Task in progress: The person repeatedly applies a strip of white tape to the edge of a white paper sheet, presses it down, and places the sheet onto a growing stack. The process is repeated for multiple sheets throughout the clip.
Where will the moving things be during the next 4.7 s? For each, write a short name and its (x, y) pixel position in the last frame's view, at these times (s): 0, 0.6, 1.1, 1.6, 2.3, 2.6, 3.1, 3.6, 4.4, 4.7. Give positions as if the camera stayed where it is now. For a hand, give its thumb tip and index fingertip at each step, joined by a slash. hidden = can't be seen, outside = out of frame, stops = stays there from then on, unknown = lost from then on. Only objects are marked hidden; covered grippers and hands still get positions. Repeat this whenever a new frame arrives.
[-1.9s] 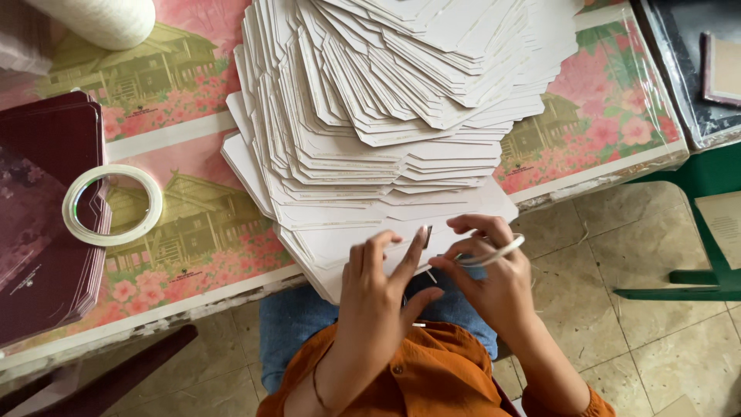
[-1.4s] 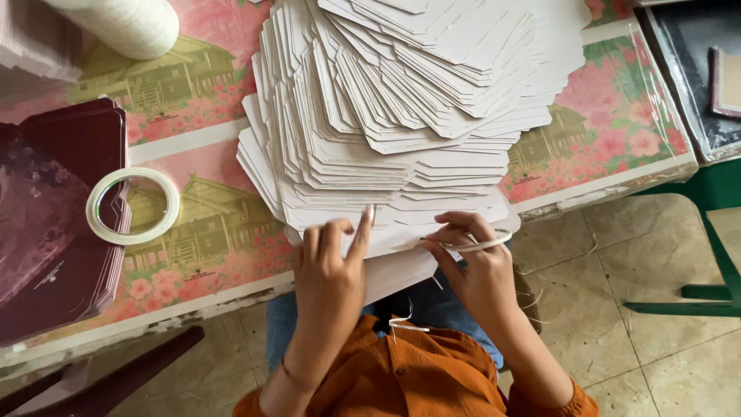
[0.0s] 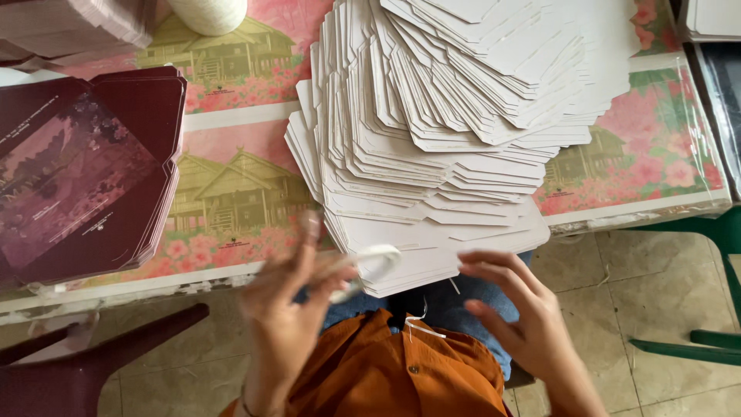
white tape roll: (361, 271) (419, 275) (419, 275) (465, 282) (508, 287) (518, 267) (509, 264) (502, 268) (479, 300) (452, 296)
small dark cutter blade: (315, 227) (391, 261) (369, 249) (389, 244) (374, 212) (401, 193) (411, 182) (428, 231) (371, 217) (371, 235)
left hand: (347, 266)/(310, 226) (395, 300)/(383, 251) (364, 295)/(361, 239) (439, 306)/(384, 234) (397, 259)/(366, 209) (411, 242)/(398, 189) (421, 249)/(408, 179) (413, 258)/(432, 228) (361, 251)/(370, 215) (371, 272)/(369, 230)
right hand: (469, 300)/(462, 271) (441, 300)/(444, 297) (431, 325)/(439, 317) (445, 339)/(434, 236) (451, 261)/(450, 256) (459, 247)/(465, 245) (453, 242)/(460, 241) (449, 240)/(458, 243) (417, 284)/(419, 280) (395, 276)/(398, 277)

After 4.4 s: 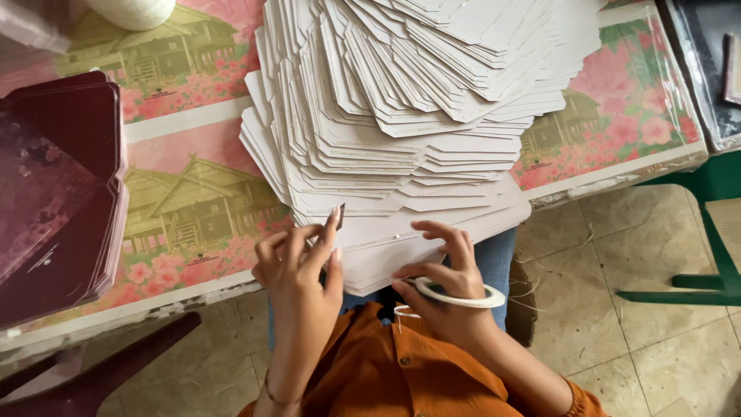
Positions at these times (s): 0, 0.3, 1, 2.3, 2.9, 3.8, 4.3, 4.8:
white tape roll: (460, 293) (433, 291) (498, 264) (470, 292) (454, 301) (489, 257) (482, 291) (416, 284)
small dark cutter blade: (340, 217) (343, 234) (362, 217) (375, 223) (346, 234) (394, 174) (419, 223) (334, 219)
left hand: (335, 253)/(338, 215) (349, 273)/(340, 230) (376, 270)/(356, 217) (348, 260)/(367, 222) (360, 281)/(344, 233) (365, 199)/(391, 172) (390, 251)/(414, 226) (342, 265)/(333, 220)
right hand: (396, 282)/(397, 277) (373, 276)/(376, 276) (441, 246)/(448, 248) (409, 275)/(408, 266) (385, 279)/(393, 273) (438, 222)/(437, 219) (428, 257)/(430, 256) (359, 261)/(368, 263)

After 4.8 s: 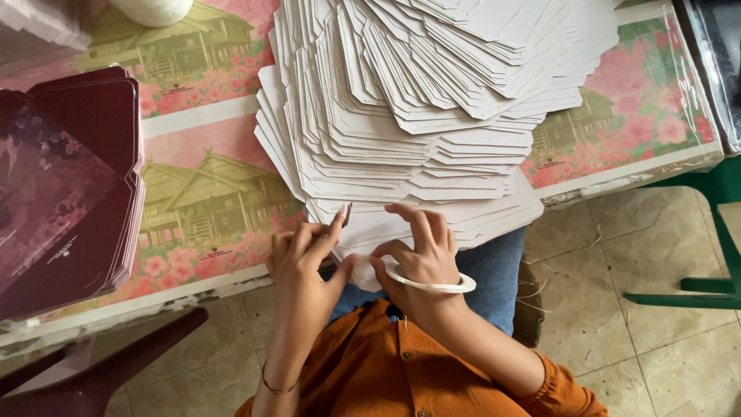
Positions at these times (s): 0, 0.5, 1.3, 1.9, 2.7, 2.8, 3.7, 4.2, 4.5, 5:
white tape roll: (430, 279) (506, 253) (501, 247) (492, 277) (490, 287) (520, 270) (509, 251) (506, 287) (455, 297) (525, 282)
small dark cutter blade: (347, 214) (355, 211) (416, 201) (408, 211) (362, 228) (364, 227) (396, 208) (430, 220) (361, 236) (367, 239)
left hand: (355, 261)/(346, 215) (360, 259)/(351, 212) (393, 232)/(414, 201) (370, 239)/(396, 211) (371, 272)/(362, 227) (371, 273)/(362, 228) (365, 232)/(395, 203) (401, 255)/(422, 226) (364, 278)/(358, 232) (375, 285)/(367, 238)
right hand: (373, 256)/(381, 258) (445, 232)/(459, 231) (447, 217)/(449, 204) (424, 266)/(433, 243) (426, 271)/(426, 257) (454, 257)/(466, 254) (455, 220)/(452, 216) (448, 253)/(449, 250) (392, 288)/(397, 288) (458, 262)/(469, 256)

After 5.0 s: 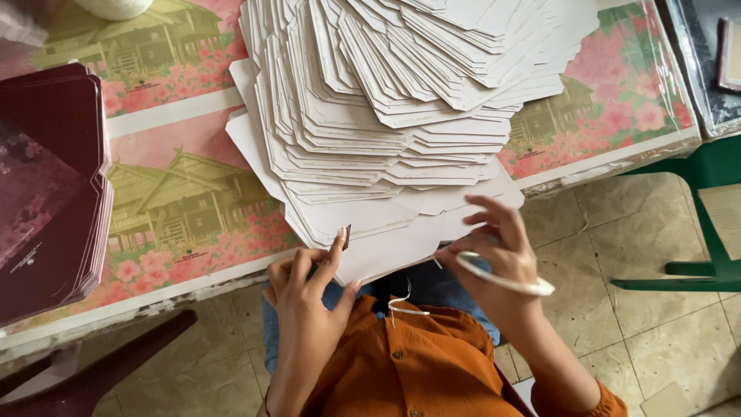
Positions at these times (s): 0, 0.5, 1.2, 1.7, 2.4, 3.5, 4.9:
white tape roll: (504, 275) (511, 272) (478, 270) (425, 294) (485, 261) (478, 278) (503, 263)
small dark cutter blade: (346, 236) (411, 211) (415, 215) (338, 231) (398, 210) (391, 209) (394, 202)
left hand: (356, 282)/(345, 235) (383, 234)/(407, 210) (395, 242)/(412, 214) (343, 275)/(337, 231) (397, 255)/(389, 207) (364, 245)/(386, 220) (376, 231)/(390, 201)
right hand: (437, 256)/(448, 250) (445, 235)/(457, 239) (425, 239)/(428, 235) (370, 270)/(370, 272) (441, 239)/(447, 238) (413, 254)/(416, 249) (440, 226)/(451, 229)

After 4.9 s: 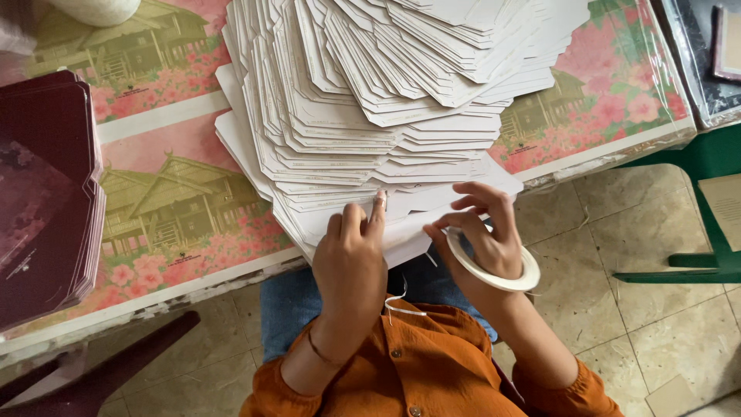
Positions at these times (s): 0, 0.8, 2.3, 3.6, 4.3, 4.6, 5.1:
white tape roll: (492, 258) (469, 273) (489, 267) (450, 247) (385, 258) (418, 256) (451, 236)
small dark cutter blade: (384, 199) (406, 207) (400, 203) (390, 197) (298, 189) (302, 188) (336, 181)
left hand: (368, 230)/(380, 199) (384, 235)/(405, 209) (416, 248)/(402, 204) (367, 225)/(388, 200) (311, 235)/(296, 187) (318, 237)/(300, 186) (344, 229)/(328, 183)
right hand: (430, 223)/(440, 226) (417, 242)/(416, 241) (426, 226)/(437, 230) (404, 211)/(406, 218) (326, 240)/(333, 238) (356, 229)/(370, 230) (403, 209)/(413, 212)

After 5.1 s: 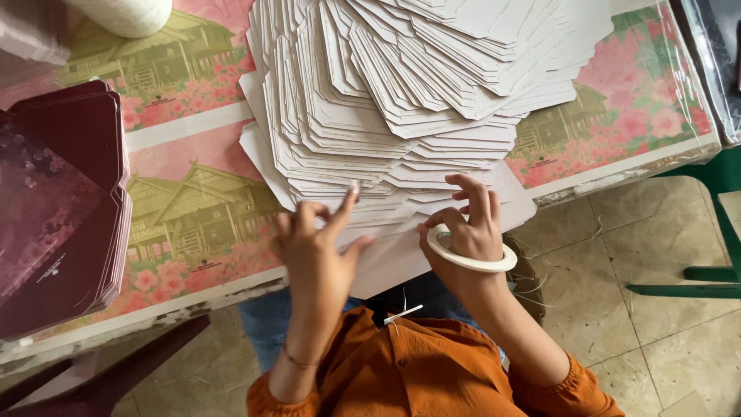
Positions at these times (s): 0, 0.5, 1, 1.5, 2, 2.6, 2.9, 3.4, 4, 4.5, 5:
white tape roll: (471, 249) (498, 239) (481, 265) (443, 307) (516, 291) (520, 284) (507, 263) (499, 291) (434, 312) (505, 276) (497, 266)
small dark cutter blade: (357, 191) (415, 144) (418, 209) (355, 249) (355, 247) (418, 209) (397, 178) (433, 221) (354, 246) (364, 239) (405, 182)
left hand: (363, 238)/(350, 193) (386, 168)/(417, 141) (398, 234)/(418, 212) (356, 290)/(353, 249) (370, 293)/(355, 248) (400, 245)/(415, 220) (370, 210)/(395, 181) (406, 252)/(430, 225) (366, 285)/(353, 244) (371, 285)/(361, 240) (380, 210)/(400, 187)
right hand: (424, 221)/(433, 224) (444, 204)/(444, 199) (432, 226)/(434, 230) (379, 295)/(387, 295) (449, 268)/(460, 266) (461, 241)/(469, 245) (457, 219)/(457, 208) (446, 255)/(446, 254) (373, 283)/(385, 288) (445, 254)/(454, 254) (441, 230)/(448, 225)

